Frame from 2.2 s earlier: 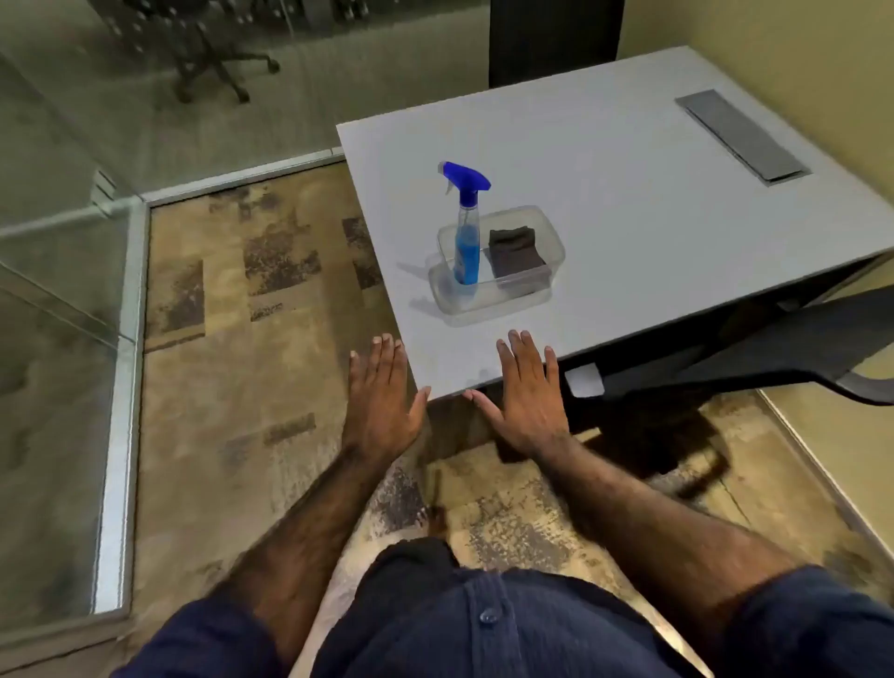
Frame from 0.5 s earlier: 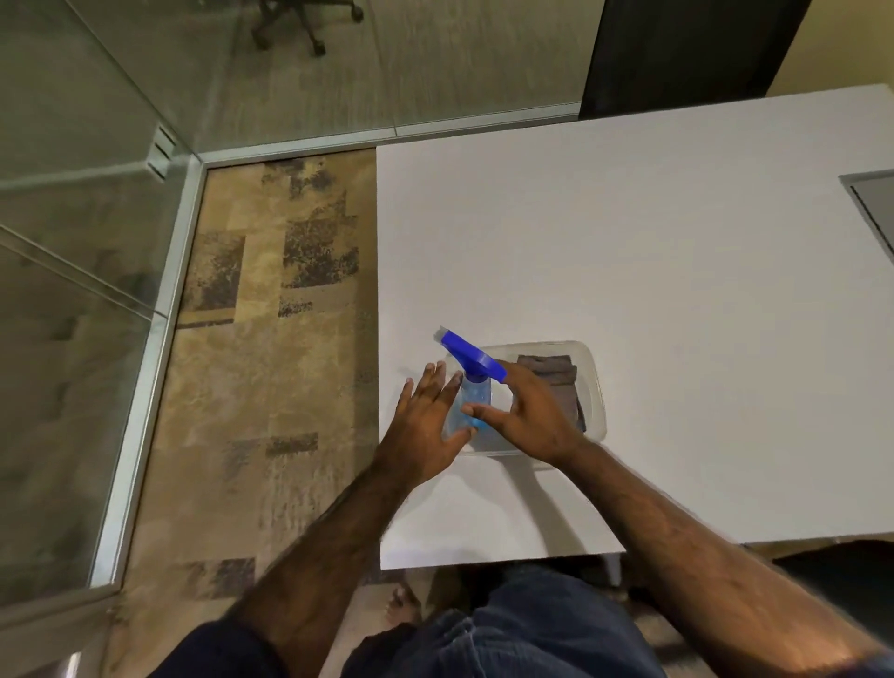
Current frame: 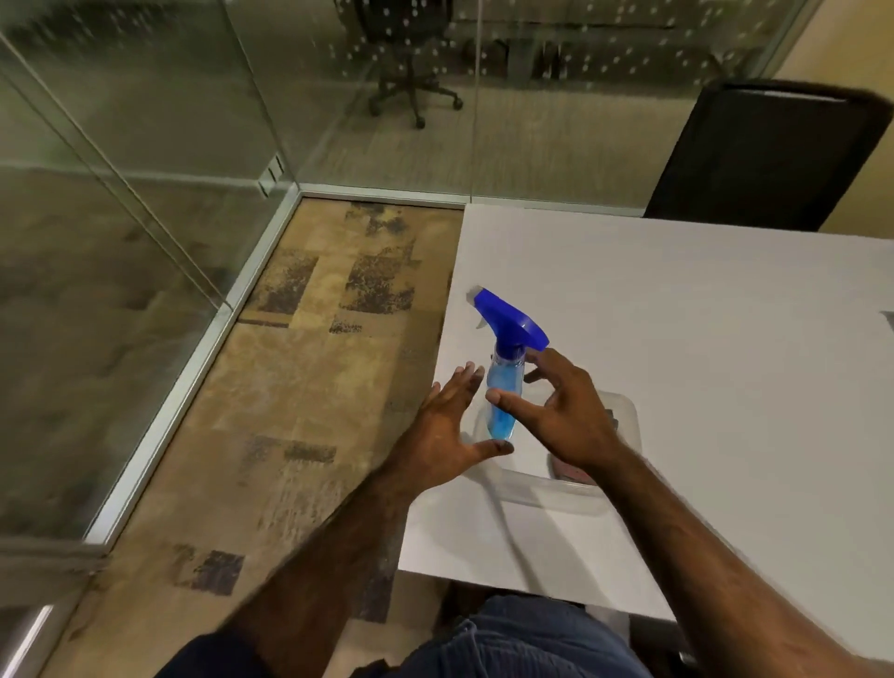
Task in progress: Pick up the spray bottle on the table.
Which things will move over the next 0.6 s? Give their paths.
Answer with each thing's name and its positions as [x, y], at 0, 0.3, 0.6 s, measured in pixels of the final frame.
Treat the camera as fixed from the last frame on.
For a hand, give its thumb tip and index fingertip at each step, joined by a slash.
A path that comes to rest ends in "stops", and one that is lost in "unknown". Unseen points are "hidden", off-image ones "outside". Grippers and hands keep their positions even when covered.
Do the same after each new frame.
blue spray bottle: [506, 373] [376, 391] [163, 488]
left hand: [510, 436]/[477, 362] [418, 463]/[377, 377] [259, 551]/[204, 453]
right hand: [489, 388]/[509, 348] [352, 405]/[356, 358] [141, 516]/[143, 450]

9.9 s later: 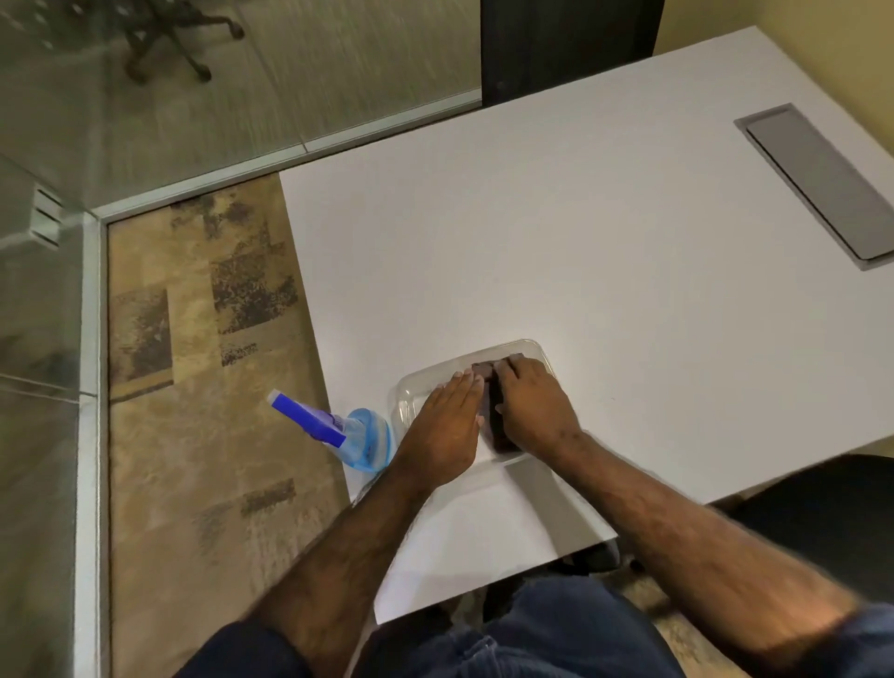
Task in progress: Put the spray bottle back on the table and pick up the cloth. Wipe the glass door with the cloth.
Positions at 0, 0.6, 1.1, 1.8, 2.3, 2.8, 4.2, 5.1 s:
gray-purple cloth: [496, 403] [495, 405] [498, 429] outside outside outside hidden hidden
left hand: [474, 414]/[475, 375] [478, 417]/[465, 375] [483, 440]/[459, 381] outside outside outside unknown
right hand: [502, 404]/[504, 373] [502, 383]/[505, 381] [504, 403]/[497, 400] outside outside outside unknown

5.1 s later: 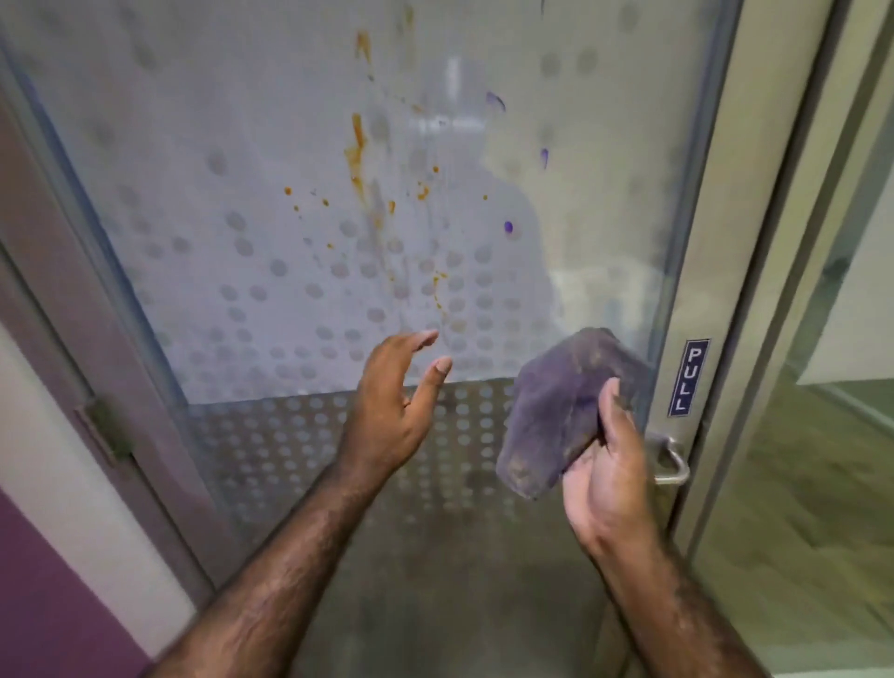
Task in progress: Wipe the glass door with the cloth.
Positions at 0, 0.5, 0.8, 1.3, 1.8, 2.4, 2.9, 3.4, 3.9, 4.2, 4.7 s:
gray-purple cloth: [566, 410] [494, 301] [503, 272] [418, 311] [357, 206] [466, 80] [576, 102] [378, 136] outside [304, 177] outside
left hand: [439, 359]/[432, 335] [244, 218]/[210, 172] [237, 221]/[200, 165] [238, 222]/[205, 167] [231, 224]/[203, 166] [228, 221]/[209, 170] [193, 138]/[150, 78] [186, 142]/[146, 77] [196, 140]/[148, 73] [171, 136]/[118, 80] [175, 152]/[125, 98]
right hand: [606, 383]/[574, 364] [456, 333]/[458, 306] [490, 277]/[491, 232] [398, 338]/[403, 280] [315, 233]/[332, 169] [421, 82]/[461, 9] [540, 78]/[591, 9] [351, 172]/[339, 101] outside [287, 223]/[252, 154] outside

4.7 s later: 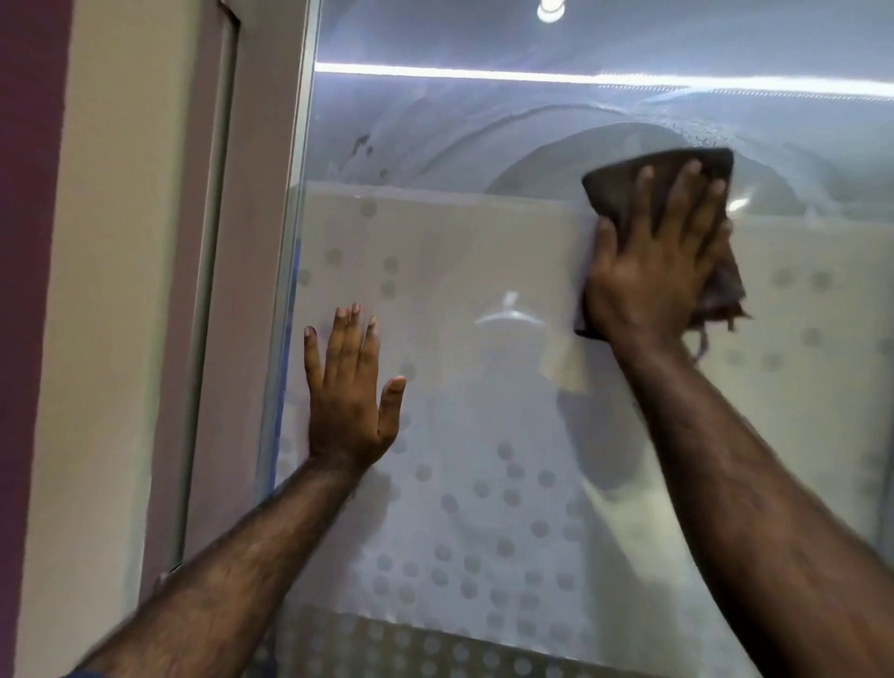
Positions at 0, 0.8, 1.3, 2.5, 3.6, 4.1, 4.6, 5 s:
gray-purple cloth: [664, 240] [667, 259] [551, 542] [710, 464] [560, 382] [776, 321] [463, 249] [385, 457]
left hand: [392, 367]/[366, 318] [388, 365]/[367, 317] [429, 415]/[414, 362] [384, 413]/[364, 361] [390, 426]/[361, 368] [398, 430]/[371, 374] [383, 426]/[336, 365] [353, 460]/[305, 396]
right hand: [590, 221]/[634, 168] [604, 248]/[649, 196] [515, 555]/[521, 495] [667, 446]/[718, 405] [543, 389]/[549, 338] [734, 296]/[782, 253] [417, 283]/[420, 229] [365, 510]/[336, 465]

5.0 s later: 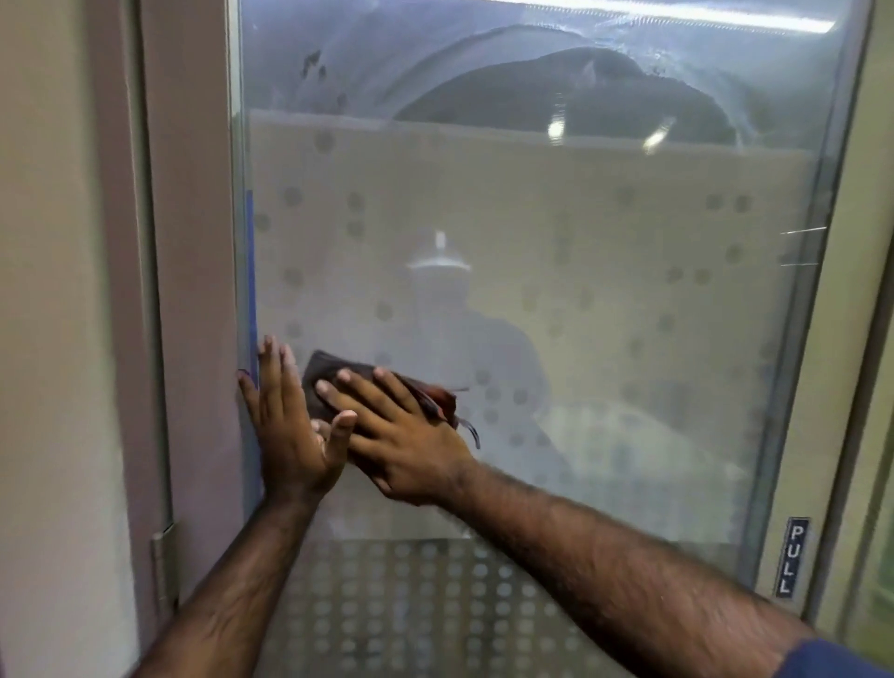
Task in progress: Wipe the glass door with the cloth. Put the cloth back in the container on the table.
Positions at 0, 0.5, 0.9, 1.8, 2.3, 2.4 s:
gray-purple cloth: [374, 397] [522, 483] [617, 597] outside hidden hidden
left hand: [349, 402]/[286, 346] [441, 448]/[406, 387] [589, 565]/[567, 514] outside unknown
right hand: [362, 448]/[328, 410] [519, 501]/[503, 455] [647, 556]/[616, 523] outside unknown

